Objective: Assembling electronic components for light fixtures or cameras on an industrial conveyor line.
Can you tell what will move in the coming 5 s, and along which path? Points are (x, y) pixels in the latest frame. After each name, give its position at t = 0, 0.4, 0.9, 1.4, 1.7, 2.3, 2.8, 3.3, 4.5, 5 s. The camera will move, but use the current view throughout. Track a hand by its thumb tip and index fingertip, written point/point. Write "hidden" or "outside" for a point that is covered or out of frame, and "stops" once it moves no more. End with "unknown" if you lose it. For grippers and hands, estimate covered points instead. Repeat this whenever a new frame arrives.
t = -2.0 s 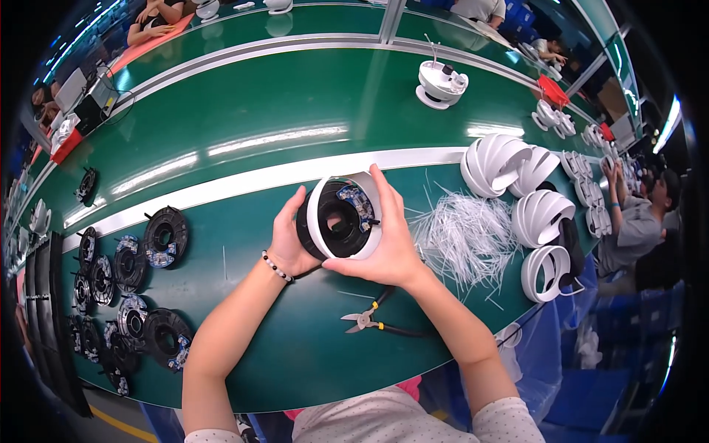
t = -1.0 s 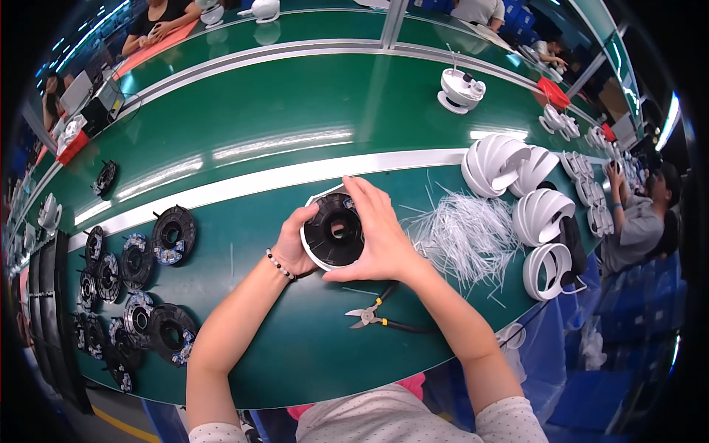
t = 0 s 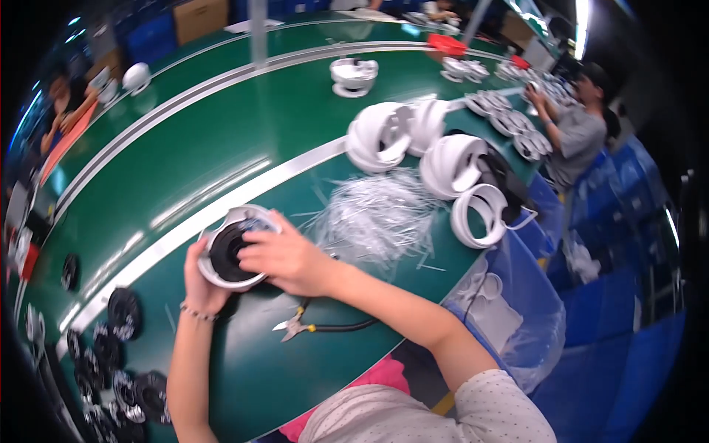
white plastic ring shell: (238, 247) (276, 185) (230, 147) (305, 205) (313, 216) (343, 224) (305, 224) (302, 232) (307, 217) (339, 243)
black disc with circuit board: (236, 250) (274, 187) (228, 147) (302, 199) (311, 208) (330, 209) (303, 219) (300, 227) (301, 212) (338, 227)
left hand: (203, 236)/(235, 228) (227, 186)/(251, 182) (209, 150)/(228, 149) (283, 207)/(272, 182) (301, 236)/(276, 198) (333, 262)/(307, 215) (277, 206)/(283, 199) (273, 207)/(284, 211) (281, 231)/(270, 206) (337, 274)/(325, 228)
right hand: (268, 275)/(248, 265) (355, 244)/(356, 209) (479, 212)/(493, 204) (352, 146)/(326, 178) (368, 147)/(333, 182) (379, 169)/(338, 179) (344, 166)/(325, 192) (334, 173)/(326, 204) (372, 171)/(324, 182) (373, 199)/(345, 212)

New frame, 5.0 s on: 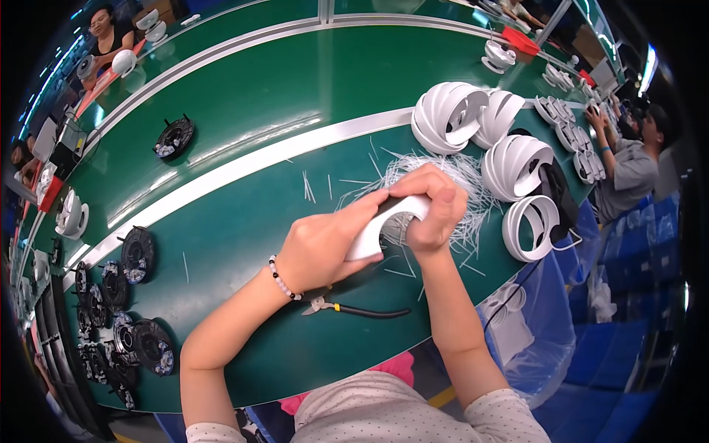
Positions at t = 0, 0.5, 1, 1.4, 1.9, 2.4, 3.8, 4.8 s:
white plastic ring shell: (388, 225) (371, 208) (336, 183) (331, 184) (302, 132) (365, 74) (416, 48) (416, 48)
black disc with circuit board: (390, 206) (371, 201) (335, 178) (330, 181) (298, 136) (365, 75) (416, 48) (416, 48)
white plastic ring shell: (531, 228) (531, 228) (531, 228) (531, 228) (531, 228) (536, 218) (286, 289) (287, 203)
black disc with circuit board: (174, 138) (174, 138) (174, 138) (174, 138) (174, 138) (174, 138) (215, 167) (249, 211)
left hand: (376, 257)/(375, 204) (352, 204)/(342, 176) (289, 153)/(324, 171) (288, 157)/(318, 167) (273, 124)/(291, 123) (309, 72)/(292, 82) (238, 164)/(226, 153) (239, 170)/(299, 169)
right hand: (439, 185)/(402, 191) (424, 157)/(402, 149) (390, 149)/(352, 174) (385, 160)/(352, 173) (381, 158)/(391, 139) (526, 228)/(546, 221) (307, 325)/(274, 251) (289, 249)/(319, 154)

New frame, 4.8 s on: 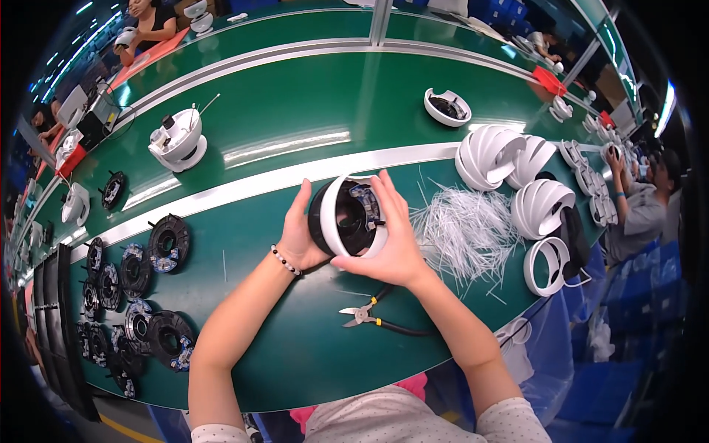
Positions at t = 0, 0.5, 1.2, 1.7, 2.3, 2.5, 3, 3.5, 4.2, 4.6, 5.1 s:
white plastic ring shell: (353, 217) (349, 225) (346, 219) (333, 125) (407, 109) stops
black disc with circuit board: (341, 219) (350, 224) (348, 219) (330, 126) (415, 100) stops
black disc with circuit board: (113, 189) (113, 189) (113, 189) (113, 189) (113, 189) (113, 189) (113, 189) (113, 189) (113, 189) (202, 150) (220, 120)
black and yellow cutting pliers: (371, 313) (371, 313) (371, 313) (371, 313) (386, 257) (325, 162) (310, 112) (325, 105) (407, 76) (306, 333) (296, 335)
white camera body with wires: (178, 140) (178, 140) (178, 140) (178, 140) (178, 140) (245, 112) (265, 108) (286, 109) (335, 91) stops
left hand: (302, 177)/(359, 186) (317, 185)/(363, 188) (326, 193)/(362, 190) (304, 116)/(320, 114) (272, 84)/(273, 72) (285, 92)/(278, 90) (294, 93)/(288, 92) (305, 91)/(300, 90) (372, 112)/(370, 111) (200, 149)/(189, 145) (201, 115)/(202, 110)
right hand: (341, 261)/(384, 176) (337, 270)/(382, 178) (338, 256)/(381, 173) (404, 355)/(382, 287) (425, 272)/(404, 235) (359, 193)/(352, 147) (323, 139)/(333, 115) (340, 128)/(350, 106) (411, 122)/(419, 70) (339, 346)/(315, 312) (522, 246)/(531, 246)

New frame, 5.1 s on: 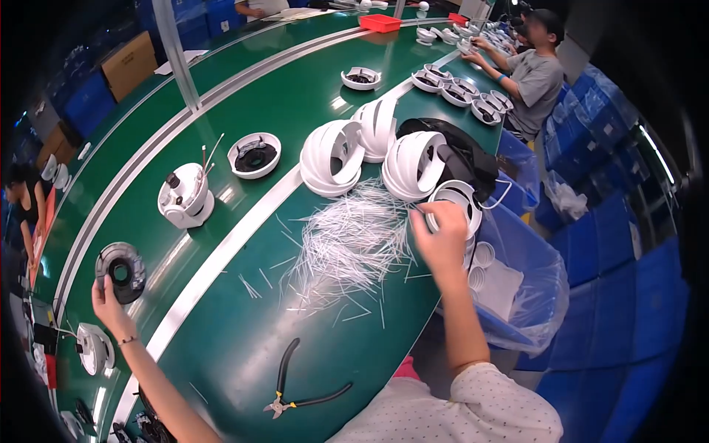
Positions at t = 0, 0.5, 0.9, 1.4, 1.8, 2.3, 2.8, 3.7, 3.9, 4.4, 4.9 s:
white plastic ring shell: (454, 208) (471, 191) (276, 219) (239, 291) (209, 245) (188, 290) (192, 297) (187, 222) (202, 205) (241, 163) (241, 163)
black disc with circuit board: (120, 274) (159, 293) (151, 303) (139, 308) (134, 313) (139, 321) (140, 325) (145, 267) (173, 232) stops
black and yellow cutting pliers: (285, 402) (285, 402) (285, 402) (285, 402) (285, 402) (285, 402) (285, 402) (285, 402) (285, 402) (279, 402) (226, 315)
white camera body with wires: (94, 348) (94, 348) (94, 348) (94, 348) (94, 348) (94, 348) (94, 348) (94, 348) (94, 348) (123, 284) (121, 298)
left hand: (106, 278)/(104, 272) (163, 288)/(161, 282) (160, 296)/(160, 289) (154, 303)/(149, 297) (158, 300)/(150, 295) (139, 307)/(159, 277) (151, 310)/(161, 286) (146, 254)/(152, 239) (166, 220)/(164, 217) (138, 265)/(154, 256) (153, 291)/(139, 277)
right hand: (415, 217)/(424, 210) (454, 208)/(466, 208) (289, 279)/(279, 274) (242, 331)/(216, 278) (191, 298)/(193, 224) (189, 331)/(159, 259) (192, 333)/(160, 270) (201, 351)/(174, 300) (286, 408)/(245, 390) (336, 393)/(282, 375) (279, 340)/(246, 297)

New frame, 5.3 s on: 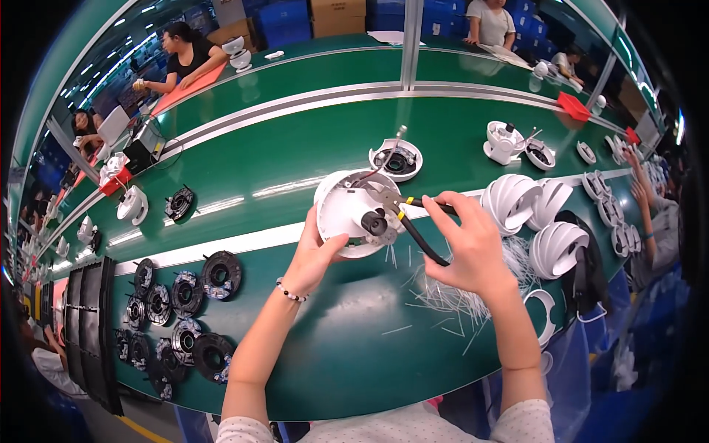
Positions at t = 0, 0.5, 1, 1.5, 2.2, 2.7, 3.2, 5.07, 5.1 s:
white plastic ring shell: (536, 317) (536, 317) (536, 317) (536, 317) (536, 317) (543, 300) (540, 309) (356, 230) (362, 229)
black disc with circuit board: (179, 203) (179, 203) (179, 203) (179, 203) (179, 203) (179, 203) (250, 183) (320, 218) (327, 218)
black and yellow cutting pliers: (403, 207) (403, 205) (427, 219) (564, 251) (366, 331) (377, 318) stops
white camera body with wires: (357, 213) (378, 211) (407, 203) (438, 184) (385, 153) (391, 149) stops
left hand: (346, 235)/(334, 200) (357, 241)/(345, 204) (381, 235)/(368, 196) (384, 220)/(366, 189) (335, 159)/(343, 159) (312, 166)/(310, 162) (247, 186)/(234, 182) (333, 247)/(332, 220) (340, 250)/(340, 221)
right hand: (436, 251)/(431, 200) (445, 239)/(429, 200) (441, 267)/(446, 221) (523, 294)/(550, 253) (393, 366)/(394, 331) (532, 310)/(547, 301) (536, 309)/(545, 309) (369, 260)/(399, 223) (376, 251)/(407, 222)

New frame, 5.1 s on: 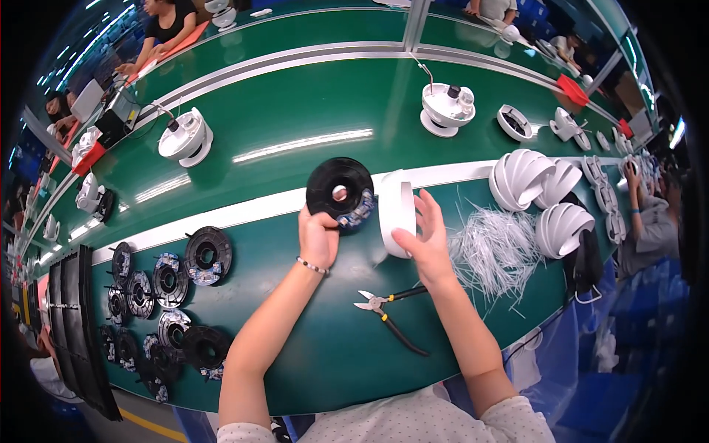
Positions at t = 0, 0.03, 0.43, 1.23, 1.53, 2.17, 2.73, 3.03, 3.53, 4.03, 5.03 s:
white plastic ring shell: (397, 214) (402, 212) (402, 226) (412, 225) (414, 225) (410, 203) (266, 147) stops
black disc with circuit board: (340, 193) (351, 194) (381, 229) (401, 225) (409, 227) (405, 206) (271, 145) stops
black and yellow cutting pliers: (384, 306) (384, 306) (384, 306) (384, 306) (384, 306) (384, 306) (384, 306) (404, 307) (481, 244) (464, 179) (445, 180)
white camera body with wires: (185, 137) (185, 137) (185, 137) (185, 137) (185, 137) (185, 137) (254, 110) (265, 101) (261, 82) (385, 167) (430, 193)
left hand: (334, 221)/(332, 186) (343, 225)/(342, 188) (326, 193)/(383, 206) (343, 202)/(382, 203) (329, 205)/(385, 206) (352, 181)/(382, 175) (264, 118)/(272, 122) (280, 107)/(280, 108) (288, 112)/(257, 90) (356, 208)/(336, 167) (381, 226)/(367, 182)
right hand: (385, 241)/(418, 194) (394, 230)/(425, 194) (370, 279)/(413, 196) (361, 277)/(418, 201) (357, 276)/(419, 200) (378, 269)/(439, 206) (423, 348)/(420, 298) (432, 333)/(424, 299) (473, 291)/(471, 255) (486, 223)/(501, 173) (480, 221)/(477, 182)

